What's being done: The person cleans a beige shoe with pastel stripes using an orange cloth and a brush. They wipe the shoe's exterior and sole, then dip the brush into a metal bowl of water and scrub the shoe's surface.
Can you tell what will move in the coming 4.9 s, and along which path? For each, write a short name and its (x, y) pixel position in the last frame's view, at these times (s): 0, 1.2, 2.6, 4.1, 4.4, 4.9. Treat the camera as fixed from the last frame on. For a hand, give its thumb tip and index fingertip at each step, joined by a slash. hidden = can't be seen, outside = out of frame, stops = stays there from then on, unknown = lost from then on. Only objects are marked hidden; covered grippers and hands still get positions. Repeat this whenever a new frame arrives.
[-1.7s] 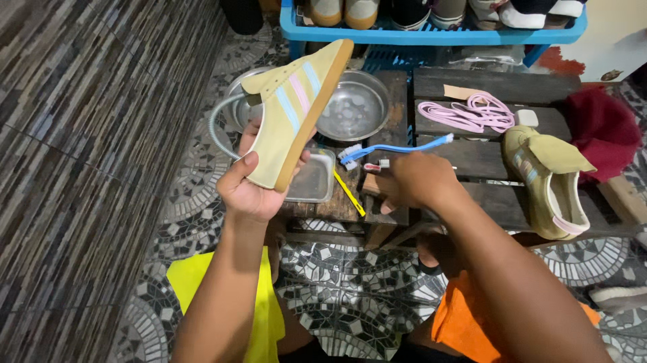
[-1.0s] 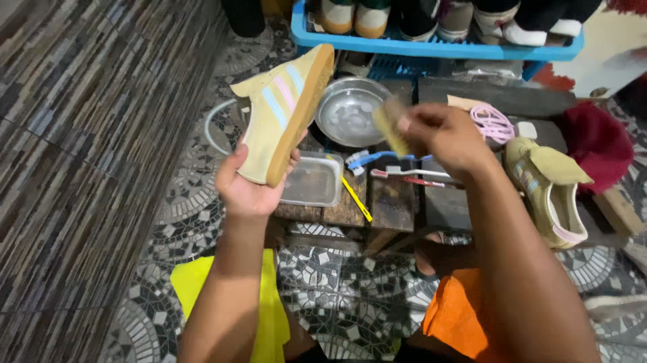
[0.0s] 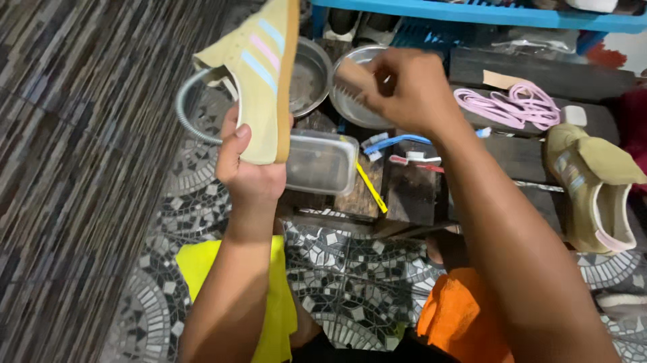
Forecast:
beige shoe with pastel stripes: (259, 79) (241, 79) (226, 79) (244, 79) (249, 76) (260, 80)
wooden scrub brush: (356, 83) (307, 149) (321, 145) (324, 141) (326, 140) (334, 130)
left hand: (245, 130)/(253, 98) (237, 130)/(232, 99) (222, 128)/(214, 98) (184, 117)/(223, 98) (187, 113)/(225, 97) (199, 115)/(236, 97)
right hand: (368, 95)/(367, 80) (318, 162)/(320, 151) (327, 147)/(329, 140) (332, 136)/(331, 138) (333, 133)/(339, 132) (339, 124)/(335, 125)

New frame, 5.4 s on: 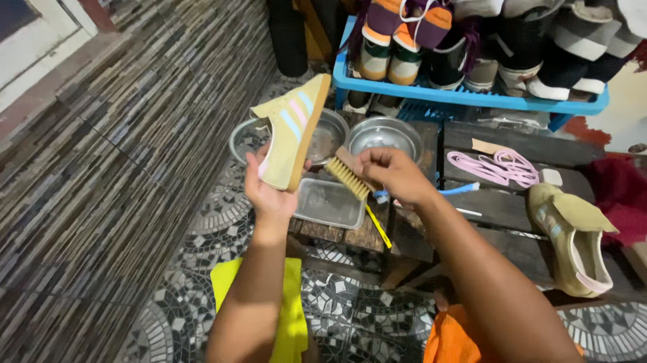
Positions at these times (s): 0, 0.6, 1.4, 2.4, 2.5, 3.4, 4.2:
beige shoe with pastel stripes: (290, 130) (288, 130) (307, 137) (321, 145) (321, 145) (311, 137) (316, 140)
wooden scrub brush: (350, 173) (351, 172) (390, 136) (382, 150) (385, 142) (395, 141) (393, 128)
left hand: (246, 154)/(273, 144) (242, 154)/(271, 144) (259, 154)/(287, 145) (277, 157)/(305, 150) (277, 156)/(305, 149) (276, 161)/(292, 149) (283, 163)/(299, 148)
right hand: (360, 171)/(355, 167) (357, 162)/(354, 163) (391, 137)/(400, 131) (387, 148)/(387, 140) (393, 140)/(392, 136) (398, 138)/(403, 142) (400, 141)/(397, 120)

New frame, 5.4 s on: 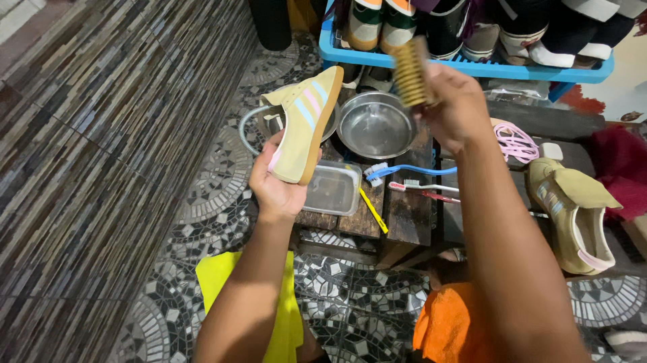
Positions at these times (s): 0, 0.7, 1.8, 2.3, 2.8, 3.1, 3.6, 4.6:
beige shoe with pastel stripes: (302, 123) (295, 117) (301, 119) (304, 120) (307, 123) (306, 120) (310, 120) (345, 146)
wooden scrub brush: (413, 75) (393, 116) (432, 78) (402, 98) (394, 110) (396, 118) (398, 85) (399, 153)
left hand: (268, 145)/(289, 132) (261, 148)/(278, 130) (265, 148)/(282, 127) (259, 143)/(287, 125) (262, 145)/(287, 127) (263, 144)/(286, 125) (271, 142)/(289, 117) (302, 151)/(329, 139)
right hand: (425, 79)/(414, 74) (399, 109)/(415, 87) (455, 65)/(425, 73) (415, 90)/(415, 103) (395, 105)/(396, 112) (392, 102)/(398, 114) (405, 82)/(402, 81) (405, 167)/(405, 121)

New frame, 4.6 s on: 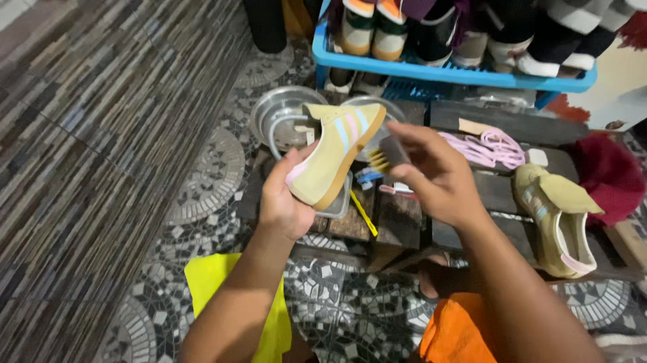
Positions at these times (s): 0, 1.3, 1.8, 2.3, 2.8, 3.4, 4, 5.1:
beige shoe with pastel stripes: (336, 149) (340, 159) (342, 154) (343, 156) (341, 158) (341, 156) (345, 152) (344, 159)
wooden scrub brush: (387, 156) (361, 173) (344, 194) (348, 194) (359, 176) (355, 177) (352, 185) (362, 180)
left hand: (293, 153)/(320, 142) (311, 158)/(336, 146) (313, 160)/(340, 145) (310, 163)/(336, 145) (311, 160)/(337, 143) (309, 162)/(336, 145) (310, 163)/(339, 144) (311, 162)/(343, 148)
right hand: (393, 170)/(393, 126) (360, 188)/(349, 169) (352, 202)/(337, 188) (353, 202)/(336, 186) (364, 186)/(346, 167) (358, 171)/(340, 179) (358, 179)/(358, 199) (371, 180)/(353, 170)

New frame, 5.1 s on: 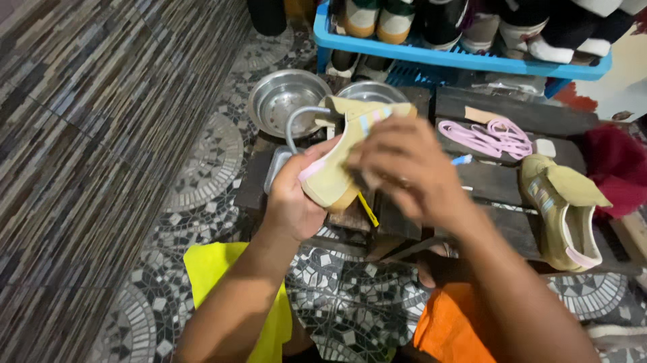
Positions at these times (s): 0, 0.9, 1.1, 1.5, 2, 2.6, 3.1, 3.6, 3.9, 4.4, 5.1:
beige shoe with pastel stripes: (345, 149) (343, 146) (344, 146) (344, 148) (345, 146) (345, 147) (349, 144) (346, 148) (348, 149) (356, 140) (347, 145)
wooden scrub brush: (364, 171) (352, 184) (375, 156) (387, 142) (384, 146) (381, 143) (352, 188) (361, 174) (364, 171) (342, 190) (354, 178)
left hand: (310, 152)/(343, 137) (305, 151)/(338, 138) (302, 152)/(333, 135) (305, 151)/(338, 134) (302, 151)/(336, 132) (304, 152)/(336, 136) (310, 152)/(343, 135) (311, 156)/(343, 139) (317, 155)/(344, 137) (342, 168)/(348, 142) (312, 153)/(340, 135)
right hand: (373, 171)/(354, 161) (370, 182)/(340, 179) (390, 156)/(362, 152) (401, 142)/(389, 128) (379, 154)/(376, 129) (383, 141)/(376, 124) (360, 195)/(338, 181) (366, 178)/(351, 160) (368, 177)/(357, 156) (368, 188)/(340, 193) (387, 177)/(349, 180)

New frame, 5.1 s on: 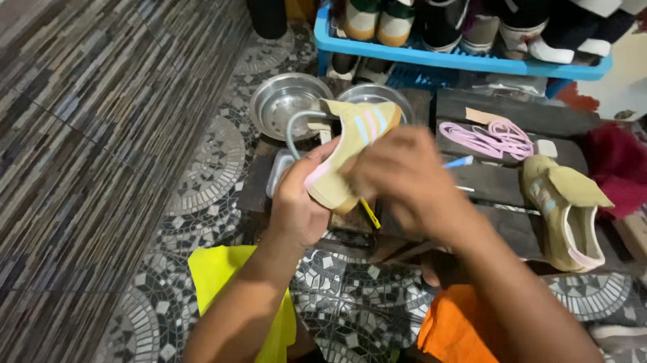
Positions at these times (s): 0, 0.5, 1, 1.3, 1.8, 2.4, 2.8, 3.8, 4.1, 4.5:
beige shoe with pastel stripes: (350, 147) (349, 153) (365, 141) (366, 147) (359, 168) (360, 166) (357, 159) (364, 153) (364, 156) (362, 161)
wooden scrub brush: (357, 179) (409, 136) (353, 186) (344, 202) (384, 164) (382, 162) (374, 182) (346, 214) (374, 196) (400, 153)
left hand: (315, 155)/(343, 137) (314, 157)/(335, 142) (327, 151)/(349, 159) (323, 152)/(346, 162) (327, 157)/(351, 166) (328, 154)/(351, 163) (331, 156)/(354, 163) (331, 155)/(352, 161) (333, 158)/(353, 163) (331, 152)/(359, 151)
right hand: (390, 179)/(353, 182) (418, 151)/(420, 120) (358, 197)/(345, 170) (356, 210)/(336, 187) (387, 175)/(379, 145) (383, 176)/(377, 145) (379, 189)/(372, 196) (361, 221)/(341, 206) (376, 197)/(374, 205) (398, 165)/(400, 136)

